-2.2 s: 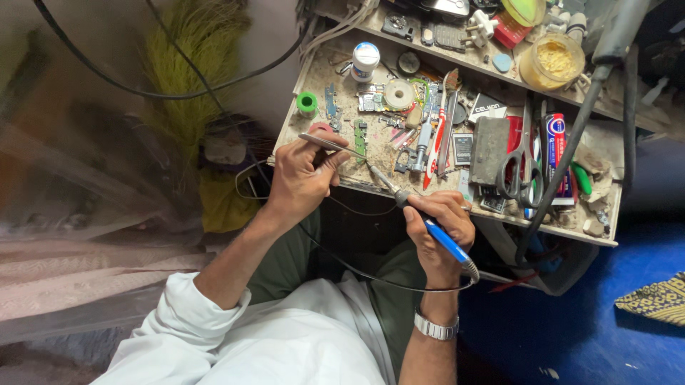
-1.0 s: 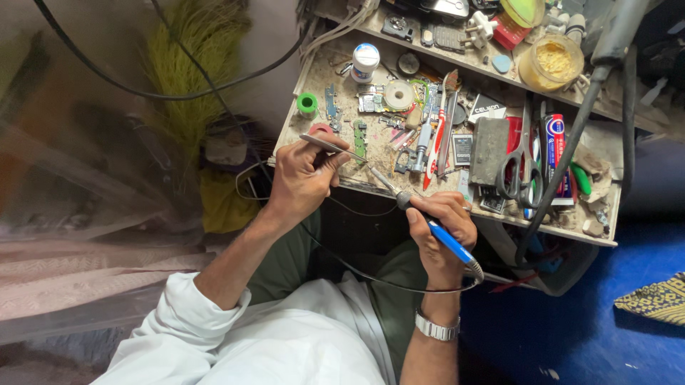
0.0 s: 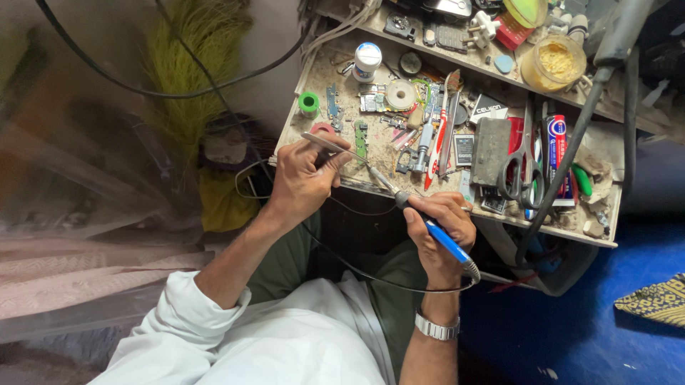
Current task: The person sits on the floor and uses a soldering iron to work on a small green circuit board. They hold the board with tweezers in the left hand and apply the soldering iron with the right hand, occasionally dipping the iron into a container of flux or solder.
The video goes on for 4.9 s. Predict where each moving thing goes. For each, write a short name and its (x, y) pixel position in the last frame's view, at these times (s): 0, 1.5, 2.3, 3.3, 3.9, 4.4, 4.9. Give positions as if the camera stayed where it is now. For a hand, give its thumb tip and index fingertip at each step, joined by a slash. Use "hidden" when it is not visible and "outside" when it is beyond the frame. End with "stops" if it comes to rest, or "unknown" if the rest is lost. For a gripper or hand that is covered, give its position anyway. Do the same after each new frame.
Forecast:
blue-handled soldering iron: (430, 225) (437, 220) (426, 209) (432, 210) (439, 211) stops
metal tweezers: (331, 145) (310, 154) (310, 155) (332, 146) (335, 155) (317, 167) (325, 168)
left hand: (351, 155)/(350, 149) (328, 164)/(329, 154) (329, 165)/(331, 155) (348, 154)/(346, 140) (350, 160)/(345, 146) (336, 174)/(334, 163) (343, 176)/(339, 159)
right hand: (405, 210)/(412, 200) (413, 205)/(419, 193) (400, 196)/(407, 182) (410, 195)/(415, 183) (416, 196)/(421, 185) stops

